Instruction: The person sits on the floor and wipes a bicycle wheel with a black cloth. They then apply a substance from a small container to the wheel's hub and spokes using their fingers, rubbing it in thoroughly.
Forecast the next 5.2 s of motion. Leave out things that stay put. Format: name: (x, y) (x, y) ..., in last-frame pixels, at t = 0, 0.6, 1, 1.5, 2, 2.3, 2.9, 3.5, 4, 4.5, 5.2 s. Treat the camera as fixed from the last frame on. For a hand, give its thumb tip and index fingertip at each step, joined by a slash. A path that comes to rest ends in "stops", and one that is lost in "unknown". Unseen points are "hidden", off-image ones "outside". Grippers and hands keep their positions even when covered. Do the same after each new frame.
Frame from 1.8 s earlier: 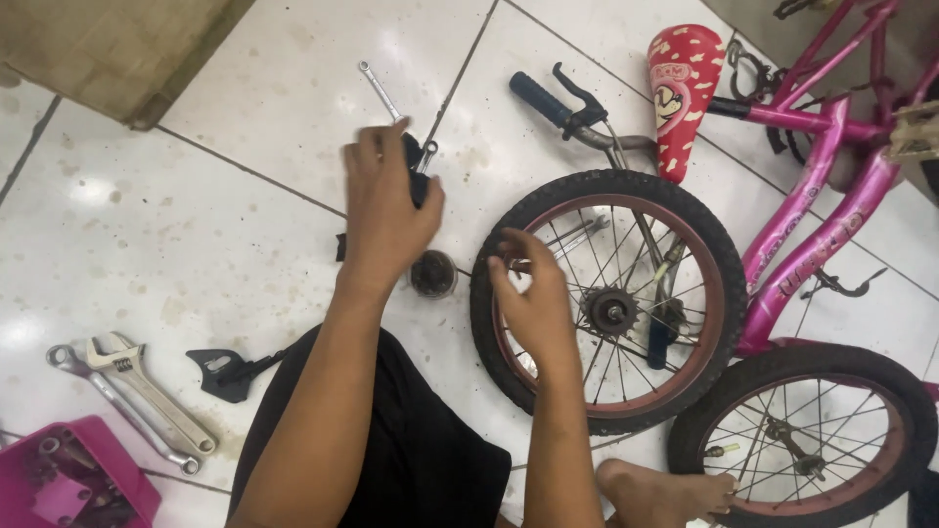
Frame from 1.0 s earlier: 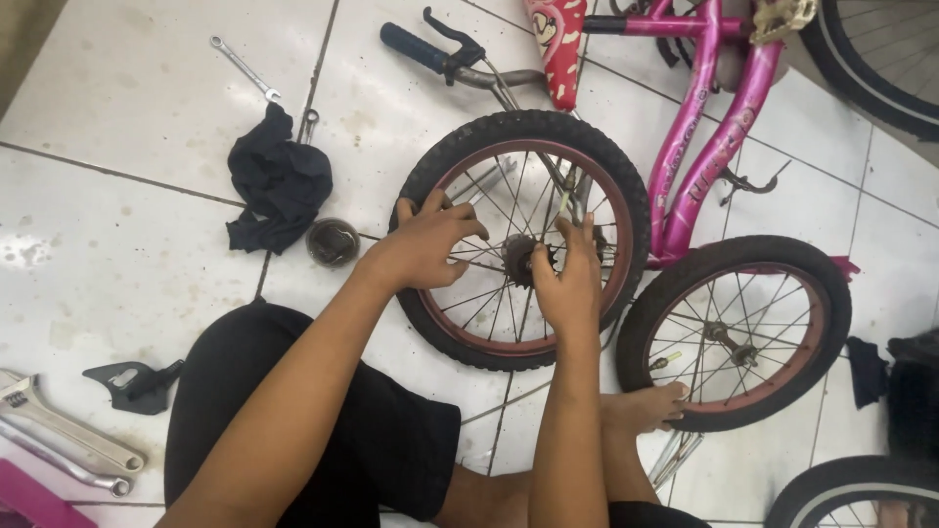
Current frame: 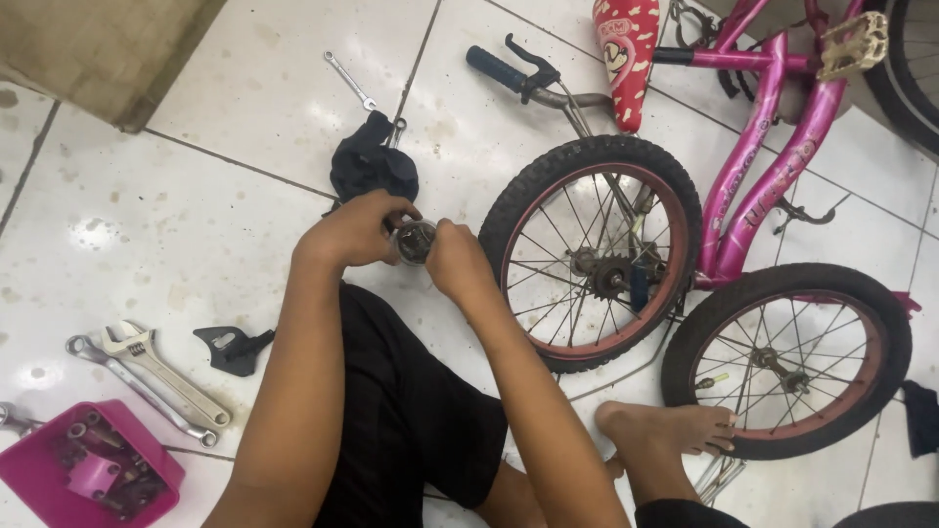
small round container of dark liquid: (414, 241) (523, 272) (567, 333) (572, 325) (566, 316) (560, 318) (567, 318) (564, 317) stops
left hand: (391, 263)/(415, 219) (534, 316)/(559, 245) (585, 363)/(600, 315) (584, 351)/(596, 309) (588, 342)/(592, 297) (585, 347)/(585, 298) (599, 341)/(595, 298) (593, 338)/(594, 296) stops
right hand: (444, 243)/(442, 241) (569, 269)/(572, 238) (590, 359)/(589, 334) (556, 336)/(565, 316) (567, 333)/(573, 326) (557, 337)/(569, 331) (574, 328)/(570, 312) (574, 319)/(567, 308) (568, 317)/(555, 311) (569, 326)/(557, 311) (562, 322)/(556, 317)

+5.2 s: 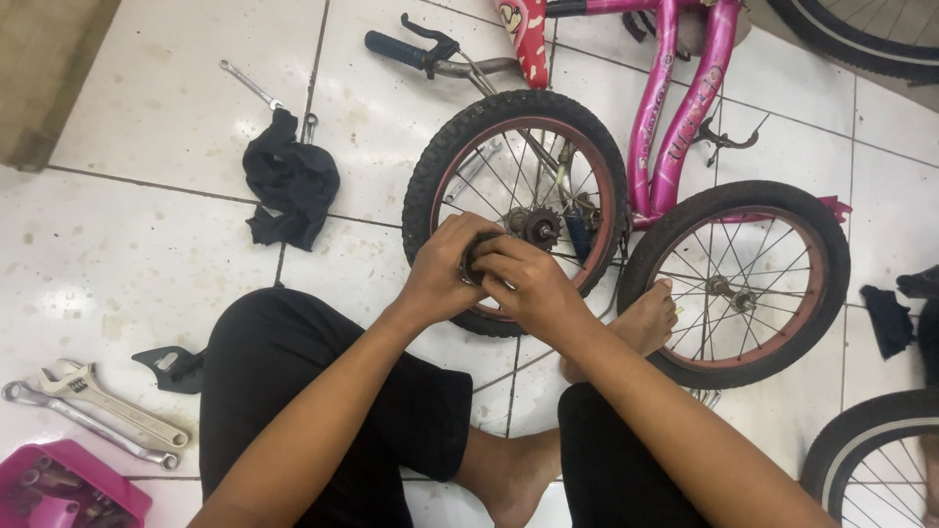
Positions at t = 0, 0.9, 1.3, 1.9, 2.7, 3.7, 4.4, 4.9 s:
small round container of dark liquid: (478, 258) (478, 257) (478, 257) (478, 257) (464, 240) (341, 225) (346, 229) (350, 231)
small dark scouring scrap: hidden hidden hidden hidden (490, 244) (368, 204) (472, 202) (555, 197)
left hand: (513, 279)/(501, 238) (508, 275)/(505, 236) (506, 276)/(504, 236) (508, 274)/(502, 233) (489, 261)/(487, 213) (342, 256)/(345, 200) (416, 215)/(390, 161) (451, 202)/(422, 154)
right hand: (477, 270)/(470, 266) (481, 270)/(478, 274) (480, 269)/(478, 278) (478, 261)/(478, 268) (476, 253)/(475, 243) (372, 214)/(373, 215) (471, 215)/(468, 205) (553, 211)/(548, 193)

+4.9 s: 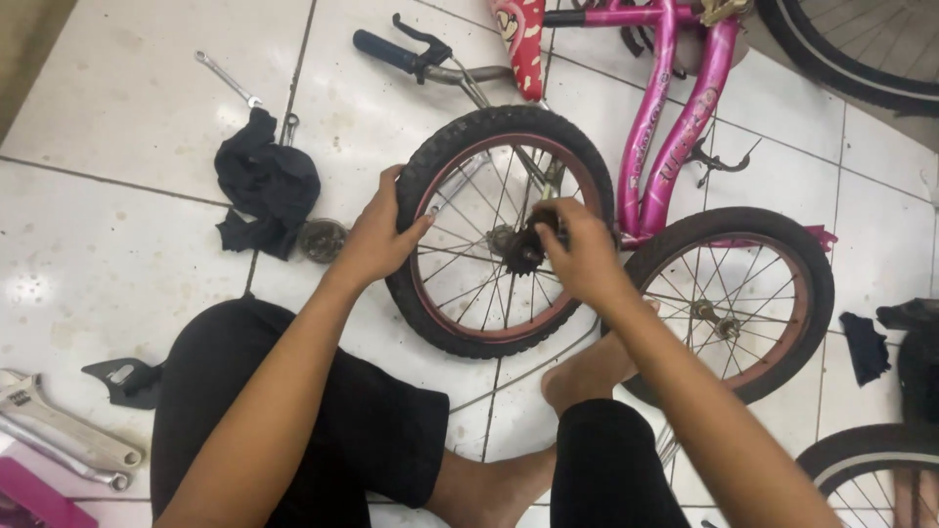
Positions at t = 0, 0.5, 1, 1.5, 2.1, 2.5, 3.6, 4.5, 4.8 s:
knobby bicycle wheel with sprocket: (500, 233) (500, 265) stops
small dark scouring scrap: (543, 217) (529, 259) (581, 197) (539, 173) (566, 189) (516, 186) (526, 180) (490, 192) (567, 194)
left hand: (435, 216)/(406, 164) (430, 259)/(400, 191) (467, 197)/(442, 181) (459, 199)/(437, 183) (456, 200)/(436, 182) (458, 199)/(439, 182) (456, 190)/(443, 182) (450, 186)/(442, 181) (449, 186)/(438, 179)
right hand: (540, 231)/(536, 212) (523, 262)/(521, 247) (569, 199)/(579, 190) (535, 180)/(533, 175) (561, 194)/(561, 187) (512, 192)/(509, 185) (520, 189)/(519, 181) (493, 200)/(485, 194) (561, 200)/(565, 191)

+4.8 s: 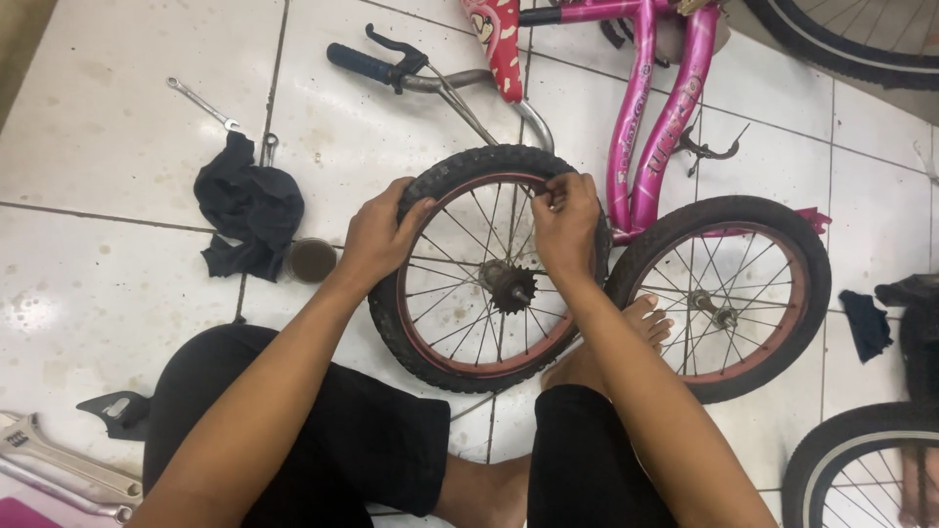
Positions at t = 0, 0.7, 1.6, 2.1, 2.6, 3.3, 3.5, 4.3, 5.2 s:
small dark scouring scrap: (552, 194) (554, 192) (515, 177) (505, 181) (494, 184) (427, 221) (508, 181) (548, 188) (519, 174)
left hand: (429, 195)/(419, 188) (428, 190)/(418, 185) (426, 190)/(419, 186) (426, 188)/(422, 188) (422, 187)/(420, 187) (419, 186)/(421, 188) (428, 193)/(422, 190) (451, 211)/(421, 186) (423, 187)/(425, 178)
right hand: (546, 199)/(549, 191) (549, 195)/(550, 191) (511, 180)/(510, 175) (506, 184)/(501, 174) (493, 186)/(486, 175) (427, 224)/(418, 221) (501, 182)/(500, 176) (543, 192)/(542, 187) (517, 175)/(512, 170)

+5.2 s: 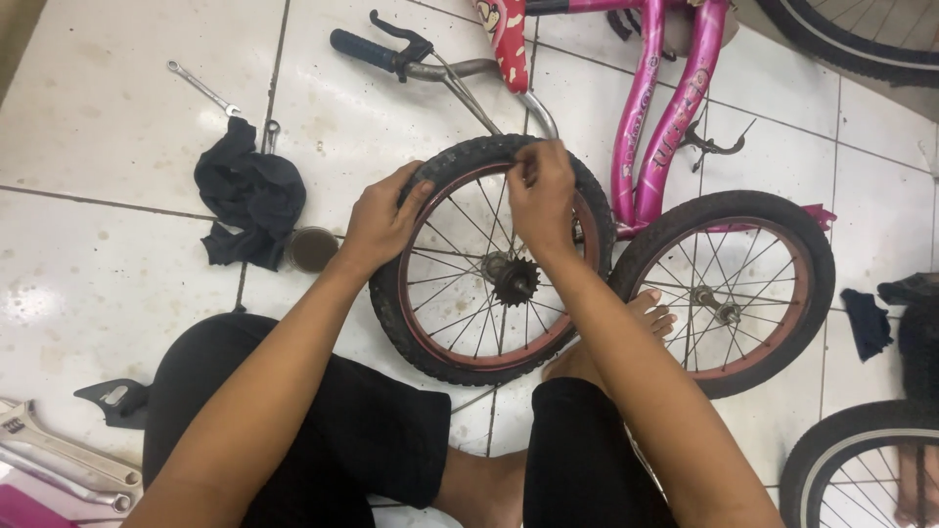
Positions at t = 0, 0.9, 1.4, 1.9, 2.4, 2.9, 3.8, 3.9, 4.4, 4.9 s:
small dark scouring scrap: (525, 164) (434, 210) (451, 201) (512, 180) (494, 177) (438, 211) (491, 213) (490, 217) (499, 215) (504, 220)
left hand: (428, 176)/(430, 168) (409, 173)/(429, 167) (409, 178)/(420, 164) (413, 177)/(423, 173) (407, 176)/(423, 173) (405, 174)/(421, 172) (413, 279)/(397, 187) (413, 269)/(404, 186) (446, 193)/(430, 156) (445, 211)/(413, 209)
right hand: (522, 166)/(518, 160) (429, 215)/(422, 210) (446, 205)/(441, 199) (502, 186)/(501, 179) (488, 183)/(485, 177) (433, 214)/(425, 211) (494, 226)/(486, 224) (492, 230)/(484, 228) (504, 228)/(497, 229) (508, 228)/(500, 226)

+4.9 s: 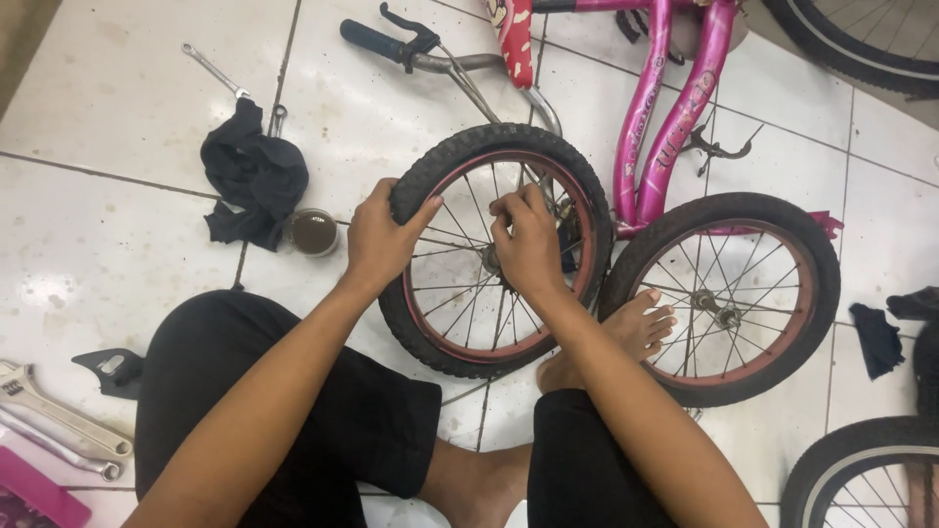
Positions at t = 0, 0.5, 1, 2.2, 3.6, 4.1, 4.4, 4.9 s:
knobby bicycle wheel with sprocket: (494, 251) (496, 240) (493, 240) stops
small dark scouring scrap: (500, 210) (498, 181) (462, 164) (491, 154) (417, 210) (426, 196) (453, 166) (408, 214)
left hand: (440, 196)/(411, 194) (421, 160)/(416, 176) (407, 163)/(420, 178) (405, 158)/(423, 174) (400, 158)/(418, 176) (399, 158)/(416, 177) (393, 153)/(417, 176) (382, 153)/(410, 186)
right hand: (504, 217)/(495, 215) (506, 194)/(504, 187) (458, 174)/(456, 162) (488, 160)/(484, 151) (416, 211)/(407, 206) (425, 197)/(415, 191) (451, 169)/(443, 164) (406, 217)/(400, 216)

